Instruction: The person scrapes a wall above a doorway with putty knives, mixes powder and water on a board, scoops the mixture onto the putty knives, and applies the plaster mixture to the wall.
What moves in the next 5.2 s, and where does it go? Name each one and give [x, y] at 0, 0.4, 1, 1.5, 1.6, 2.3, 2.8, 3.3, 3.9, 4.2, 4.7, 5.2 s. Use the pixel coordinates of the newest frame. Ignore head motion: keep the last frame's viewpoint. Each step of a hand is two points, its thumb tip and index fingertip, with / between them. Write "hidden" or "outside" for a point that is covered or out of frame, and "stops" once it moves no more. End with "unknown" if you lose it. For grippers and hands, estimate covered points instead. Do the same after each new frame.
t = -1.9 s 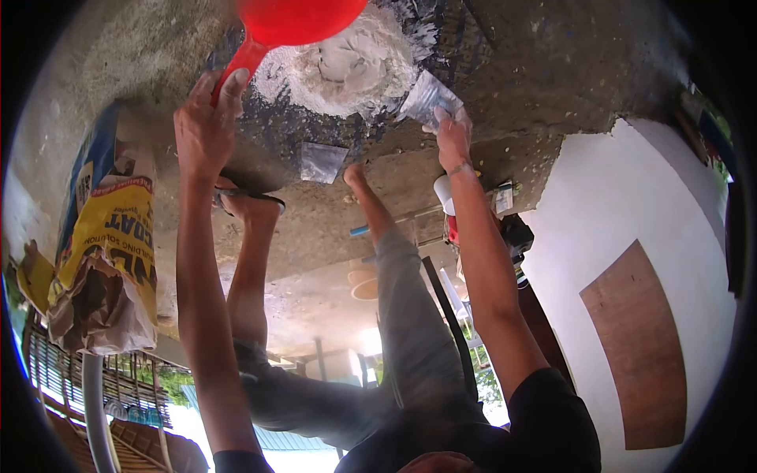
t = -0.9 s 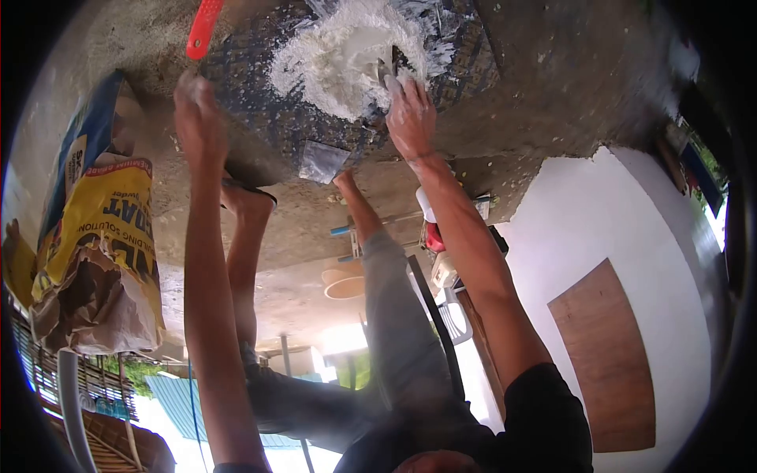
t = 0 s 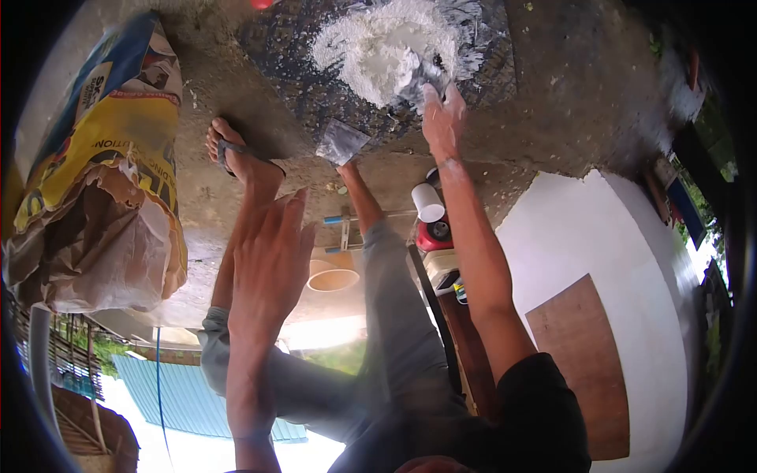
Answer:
red plastic water dipper: [261, 4] [261, 4] [261, 4] [261, 4] [261, 4] [261, 4] [261, 4] [261, 4] [261, 4] outside outside [383, 11]
flat metal putty knife: [428, 83] [365, 126] [434, 68] [446, 55] [449, 46] hidden hidden [376, 48] [402, 57] [462, 82] [452, 92] [440, 48]
white plaster mixture: [388, 50] [389, 59] [399, 42] [388, 44] [389, 46] [380, 49] [367, 53] [388, 49] [396, 40] [408, 49] [398, 46] [406, 61]
left hand: [308, 228]/[300, 192] [318, 213]/[315, 177] [332, 204]/[327, 171] [309, 210]/[304, 178] [311, 211]/[305, 178] [320, 231]/[310, 184] [303, 228]/[291, 180] [295, 229]/[280, 186] [306, 89]/[284, 68] outside outside [366, 39]/[329, 46]
right hand: [429, 88]/[430, 79] [353, 132]/[358, 126] [426, 73]/[435, 71] [462, 66]/[458, 50] [463, 51]/[458, 37] [414, 18]/[406, 8] [345, 32]/[332, 22] [399, 59]/[373, 55] [407, 67]/[405, 55] [464, 86]/[472, 76] [443, 94]/[446, 91] [449, 60]/[444, 45]

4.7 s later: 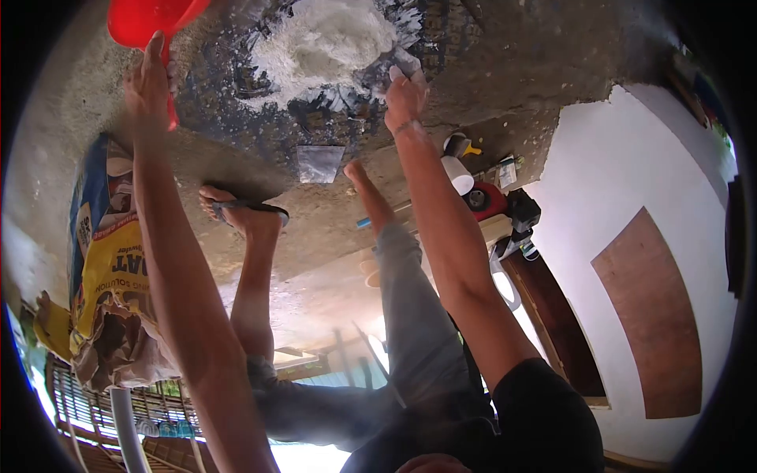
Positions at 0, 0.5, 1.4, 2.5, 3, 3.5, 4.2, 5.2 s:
red plastic water dipper: [154, 18] [246, 45] [287, 29] [156, 19] [160, 38] [158, 84] stops
flat metal putty knife: [405, 64] [339, 35] [377, 49] [373, 29] [364, 4] [367, 4] [373, 4] [372, 52]
white plaster mixture: [325, 45] [319, 66] [346, 60] [309, 47] [310, 42] [299, 53] [299, 47] [310, 35]
left hand: [161, 34]/[176, 54] [219, 105]/[208, 123] [266, 72]/[239, 80] [161, 16]/[165, 35] [149, 53]/[142, 50] [266, 225]/[237, 225] [252, 205]/[203, 202] [257, 206]/[210, 200]
right hand: [394, 71]/[399, 66] [358, 42]/[341, 30] [385, 52]/[388, 42] [366, 37]/[383, 21] [369, 16]/outside outside [378, 14]/outside [362, 53]/[382, 46]

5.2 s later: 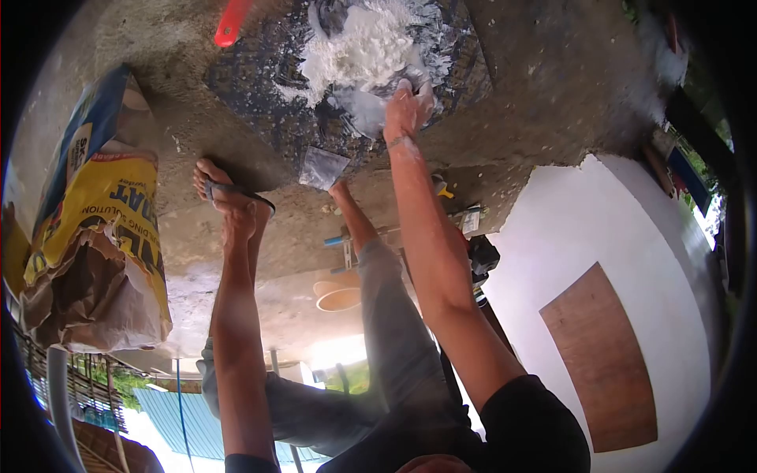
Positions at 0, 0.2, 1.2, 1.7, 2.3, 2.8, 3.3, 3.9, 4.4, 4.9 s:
flat metal putty knife: [410, 83] [411, 51] [380, 79] [440, 73] [377, 62] [418, 50] [374, 68] [419, 61] [398, 44] [412, 50]
flat metal putty knife: [323, 169] [323, 169] [270, 177] [289, 175] [319, 183] [328, 191] [331, 189] [338, 191] [344, 193] [310, 176]
white plaster mixture: [364, 50] [356, 50] [353, 59] [363, 59] [352, 58] [355, 60] [350, 57] [357, 57] [352, 61] [351, 60]
left hand: [256, 193]/[211, 172] [269, 198]/[235, 182] [272, 196]/[266, 201] [289, 196]/[282, 197] [318, 202]/[311, 199] [328, 209]/[323, 204] [331, 208]/[324, 202] [339, 208]/[332, 202] [338, 207]/[329, 201] [301, 190]/[291, 177]
right hand: [404, 81]/[419, 80] [418, 59]/[418, 52] [402, 79]/[397, 66] [448, 74]/[454, 71] [385, 68]/[376, 60] [422, 54]/[410, 41] [390, 72]/[376, 66] [431, 58]/[430, 46] [407, 45]/[414, 27] [387, 51]/[407, 40]

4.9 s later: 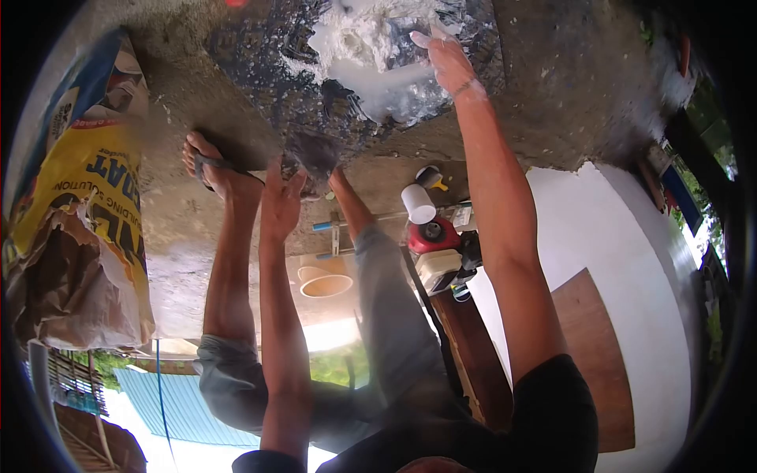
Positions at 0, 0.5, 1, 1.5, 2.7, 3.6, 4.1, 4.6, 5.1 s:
flat metal putty knife: [433, 35] [519, 72] [631, 254] hidden hidden hidden hidden hidden outside
flat metal putty knife: [312, 157] [381, 92] [549, 232] [637, 458] hidden hidden hidden hidden outside
white plaster mixture: [367, 38] [485, 64] [591, 252] hidden hidden hidden hidden hidden outside
left hand: [300, 171]/[290, 156] [345, 106]/[336, 80] [532, 274]/[524, 176] outside unknown
right hand: [409, 33]/[428, 25] [540, 89]/[535, 75] [629, 268]/[626, 270] [683, 397]/[690, 398] unknown

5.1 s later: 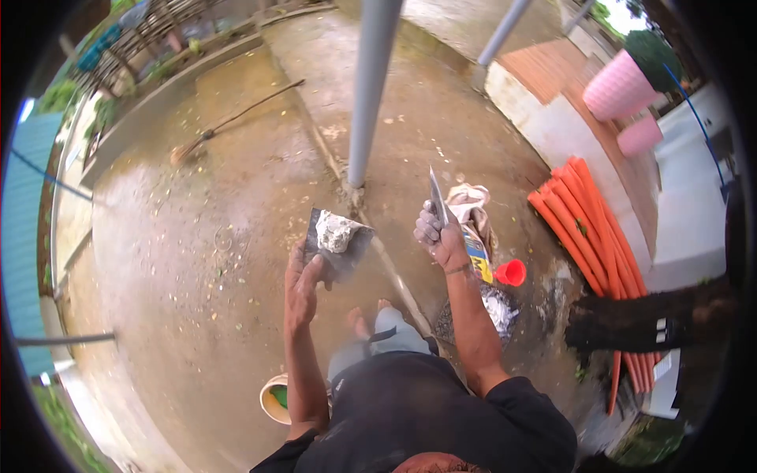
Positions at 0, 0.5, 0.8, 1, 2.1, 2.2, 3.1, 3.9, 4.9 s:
flat metal putty knife: [438, 199] [237, 192] [176, 231] [156, 243] [126, 247] [126, 279] outside outside outside
flat metal putty knife: [337, 242] [210, 252] [169, 258] [148, 268] [129, 405] [141, 425] outside outside outside
white plaster mixture: [336, 231] [204, 245] [165, 253] [145, 264] [126, 406] [139, 426] outside outside outside
left hand: [319, 255]/[319, 236] [200, 272]/[196, 261] [166, 276]/[161, 266] [148, 286]/[145, 276] [134, 414]/[135, 412] [147, 432]/[148, 429] outside outside outside
right hand: [437, 198]/[433, 211] [244, 185]/[244, 195] [180, 219]/[180, 227] [157, 232]/[159, 240] [123, 241]/[125, 243] [122, 276]/[125, 277] outside outside outside

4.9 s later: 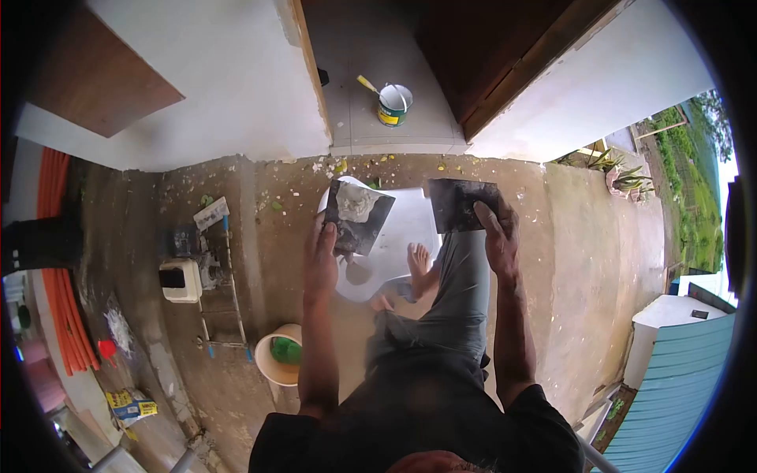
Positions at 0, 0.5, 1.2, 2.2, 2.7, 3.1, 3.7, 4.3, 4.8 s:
flat metal putty knife: [461, 206] [474, 58] outside hidden hidden hidden hidden hidden hidden
flat metal putty knife: [356, 218] [442, 88] outside hidden hidden outside hidden hidden hidden
white plaster mixture: [355, 202] [449, 81] outside hidden hidden outside hidden hidden hidden
left hand: [329, 224]/[333, 211] [424, 82]/[428, 85] outside unknown
right hand: [480, 204]/[471, 193] [494, 67]/[487, 49] outside unknown

